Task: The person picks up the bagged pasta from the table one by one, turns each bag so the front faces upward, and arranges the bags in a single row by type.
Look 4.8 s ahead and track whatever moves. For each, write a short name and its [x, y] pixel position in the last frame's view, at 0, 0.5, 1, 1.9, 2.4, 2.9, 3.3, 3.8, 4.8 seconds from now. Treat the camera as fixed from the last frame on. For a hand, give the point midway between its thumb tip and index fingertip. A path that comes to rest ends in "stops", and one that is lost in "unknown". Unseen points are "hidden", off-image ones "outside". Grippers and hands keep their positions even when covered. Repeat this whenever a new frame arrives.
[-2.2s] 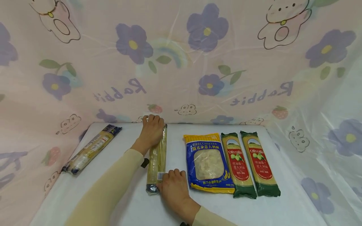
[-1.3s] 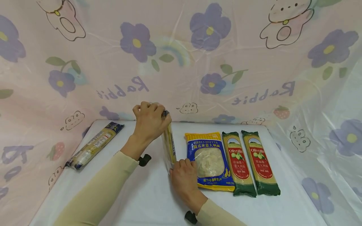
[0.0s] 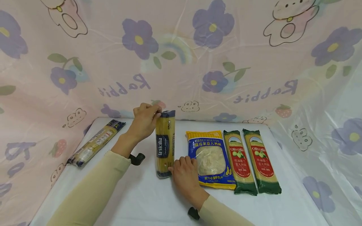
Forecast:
La Sicilia spaghetti bag with navy label: [165, 145] [163, 144] [161, 147] [169, 155] [173, 157] stops
left hand: [162, 115] [157, 113] [154, 113] [164, 125] [170, 127] [171, 128] [172, 138] [134, 136] [109, 138]
right hand: [175, 169] [173, 165] [175, 167] [180, 174] [184, 176] [182, 173] [176, 177] stops

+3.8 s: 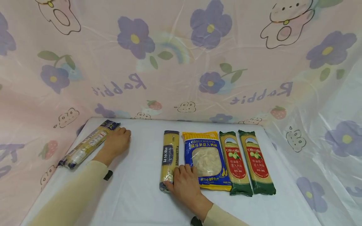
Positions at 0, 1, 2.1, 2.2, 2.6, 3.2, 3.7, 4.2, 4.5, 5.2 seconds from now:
clear spaghetti bag with dark blue ends: [90, 144] [92, 144] [139, 158] [139, 158] [141, 162] [141, 164] [141, 164] [141, 164] [142, 158] [155, 142]
left hand: [129, 137] [103, 138] [146, 156] [146, 156] [148, 160] [149, 146] [153, 136] [151, 135] [151, 126] [157, 113]
right hand: [172, 179] [172, 178] [178, 175] [178, 175] [179, 176] [158, 182] [145, 187] [146, 187] [149, 185] [158, 170]

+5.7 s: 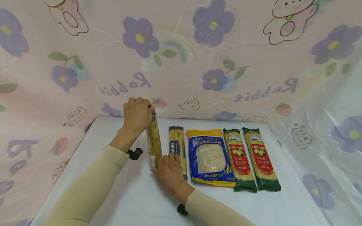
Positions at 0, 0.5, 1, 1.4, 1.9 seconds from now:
left hand: [153, 108] [149, 110] [143, 109] stops

